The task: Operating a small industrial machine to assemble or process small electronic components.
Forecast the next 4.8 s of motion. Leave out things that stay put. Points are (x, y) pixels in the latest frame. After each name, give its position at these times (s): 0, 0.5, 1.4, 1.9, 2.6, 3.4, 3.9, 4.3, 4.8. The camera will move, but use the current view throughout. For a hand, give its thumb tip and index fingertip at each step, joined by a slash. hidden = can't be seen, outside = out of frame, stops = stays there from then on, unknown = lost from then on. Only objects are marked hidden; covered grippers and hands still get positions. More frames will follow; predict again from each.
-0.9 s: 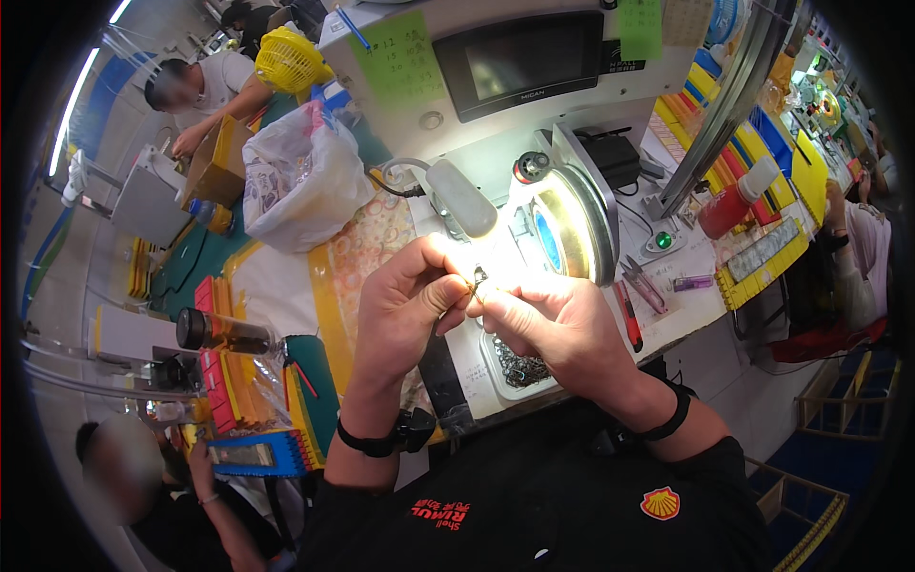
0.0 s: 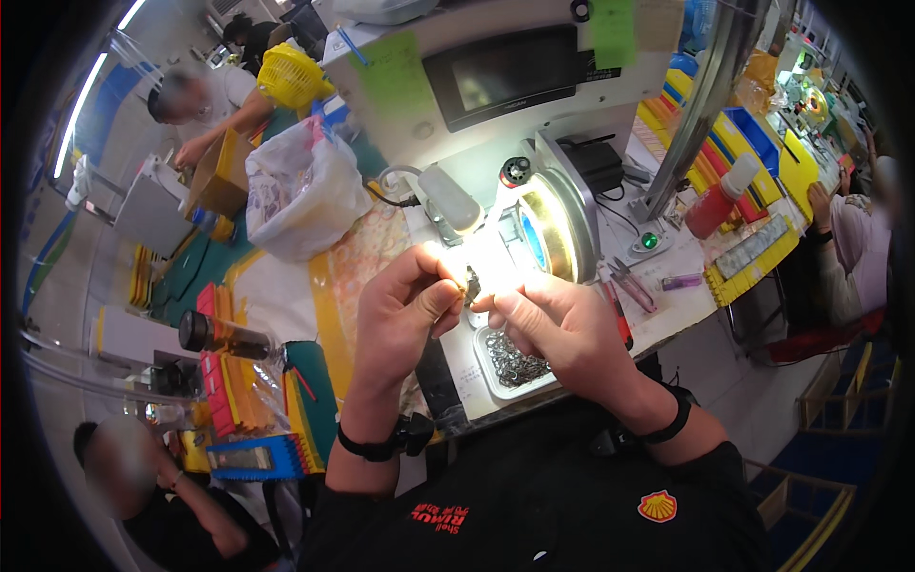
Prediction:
small metal fishing hook: (467, 292) (440, 317) (445, 300) (448, 299) (452, 297) (423, 298) (442, 313) stops
left hand: (456, 280)/(454, 285) (424, 304)/(425, 304) (431, 290)/(436, 292) unknown
right hand: (504, 301)/(485, 313) (600, 194)/(590, 181) (552, 136)/(549, 124) (553, 136)/(550, 123) (557, 136)/(556, 123) (531, 139)/(546, 136) (552, 156)/(559, 132) (548, 148)/(566, 106) (546, 150)/(566, 107)

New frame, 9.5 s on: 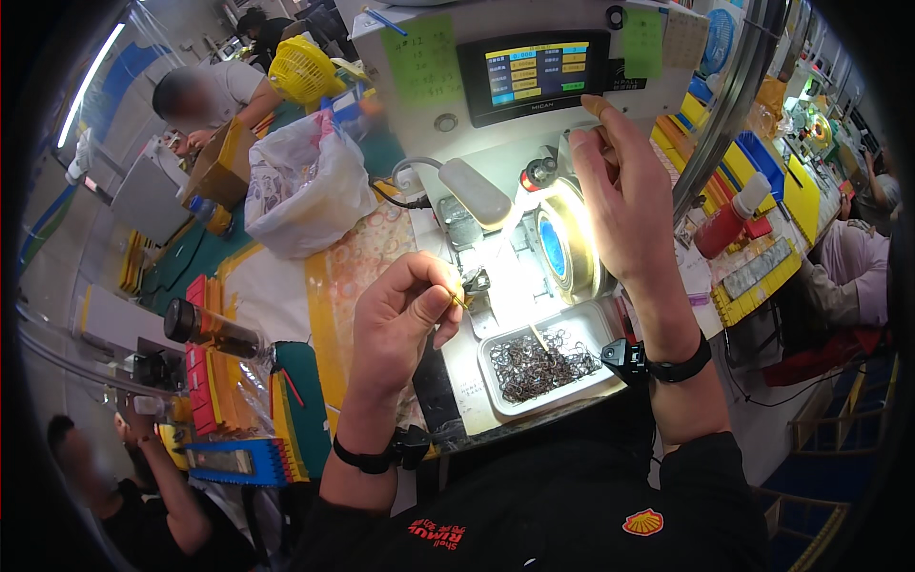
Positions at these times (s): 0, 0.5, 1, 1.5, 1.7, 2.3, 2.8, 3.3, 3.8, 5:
right hand: (580, 140)/(590, 113) (580, 139)/(590, 112) (579, 141)/(590, 114) (585, 133)/(596, 106) (572, 154)/(587, 116) (548, 126)/(544, 86) (565, 142)/(565, 109) (558, 145)/(551, 107) (554, 147)/(554, 109) (553, 143)/(547, 103)

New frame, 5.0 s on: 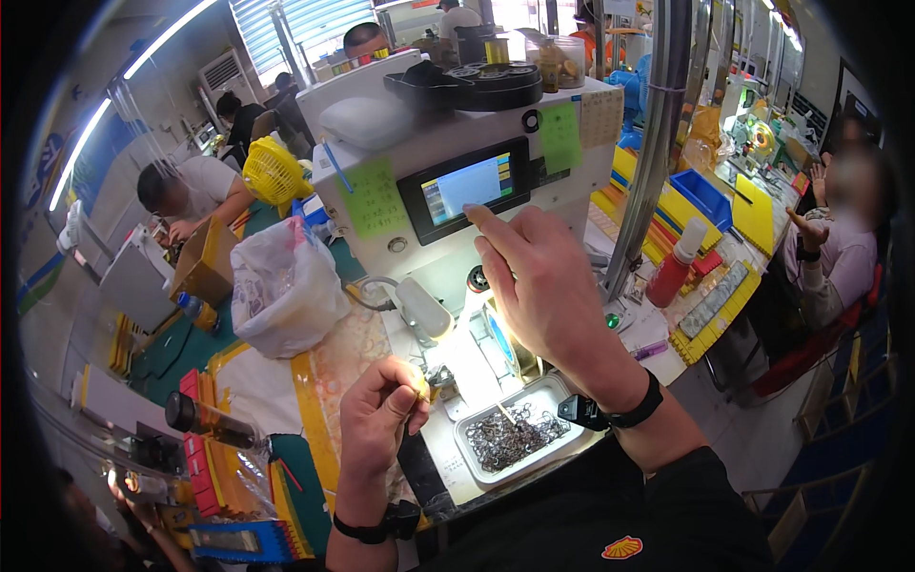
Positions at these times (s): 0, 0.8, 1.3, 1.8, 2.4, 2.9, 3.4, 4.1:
small metal fishing hook: (423, 399) (423, 397) (427, 393) (489, 435) (564, 450) (571, 451) (577, 452) (447, 419)
left hand: (405, 387)/(412, 386) (406, 387)/(411, 387) (415, 379)/(419, 382) (474, 432)/(476, 432) (558, 444)/(554, 447) (577, 443)/(568, 445) (569, 444)/(565, 446) (438, 414)/(434, 411)
right hand: (487, 249)/(477, 215) (502, 243)/(503, 214) (526, 248)/(531, 221) (543, 459)/(543, 436) (749, 352)/(756, 337) (639, 440)/(634, 425) (594, 467)/(592, 451) (568, 289)/(561, 256)

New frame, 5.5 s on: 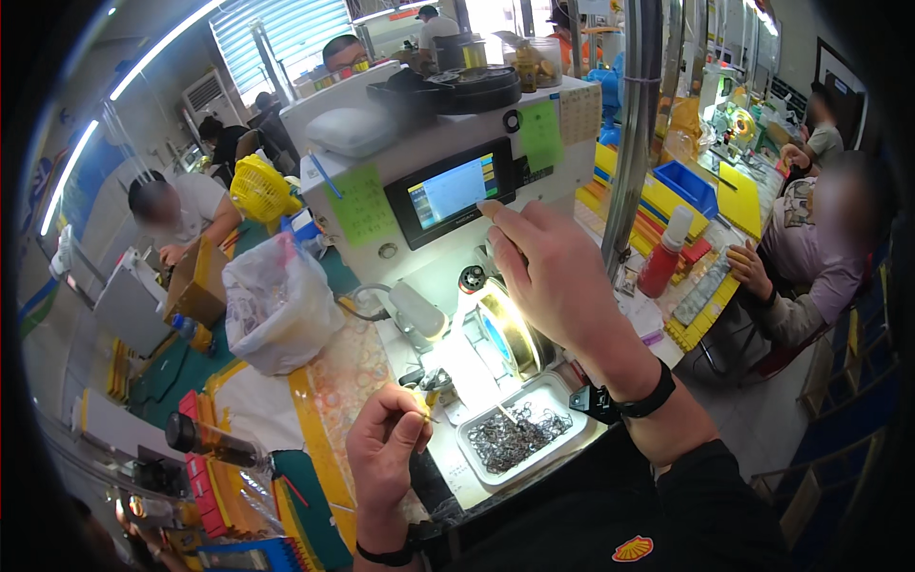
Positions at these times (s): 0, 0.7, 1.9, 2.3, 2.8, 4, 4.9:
small metal fishing hook: (430, 419) (435, 420) (536, 404) (623, 403) (690, 377) (671, 382) (674, 376)
left hand: (418, 411)/(418, 412) (421, 412)/(422, 411) (526, 402)/(526, 404) (614, 400)/(610, 399) (681, 375)/(677, 374) (669, 382)/(664, 378) (669, 378)/(662, 379)
right hand: (497, 242)/(491, 215) (484, 245)/(475, 217) (587, 403)/(578, 390) (642, 410)/(635, 404) (699, 388)/(699, 380) (681, 388)/(674, 382) (688, 377)/(675, 375)

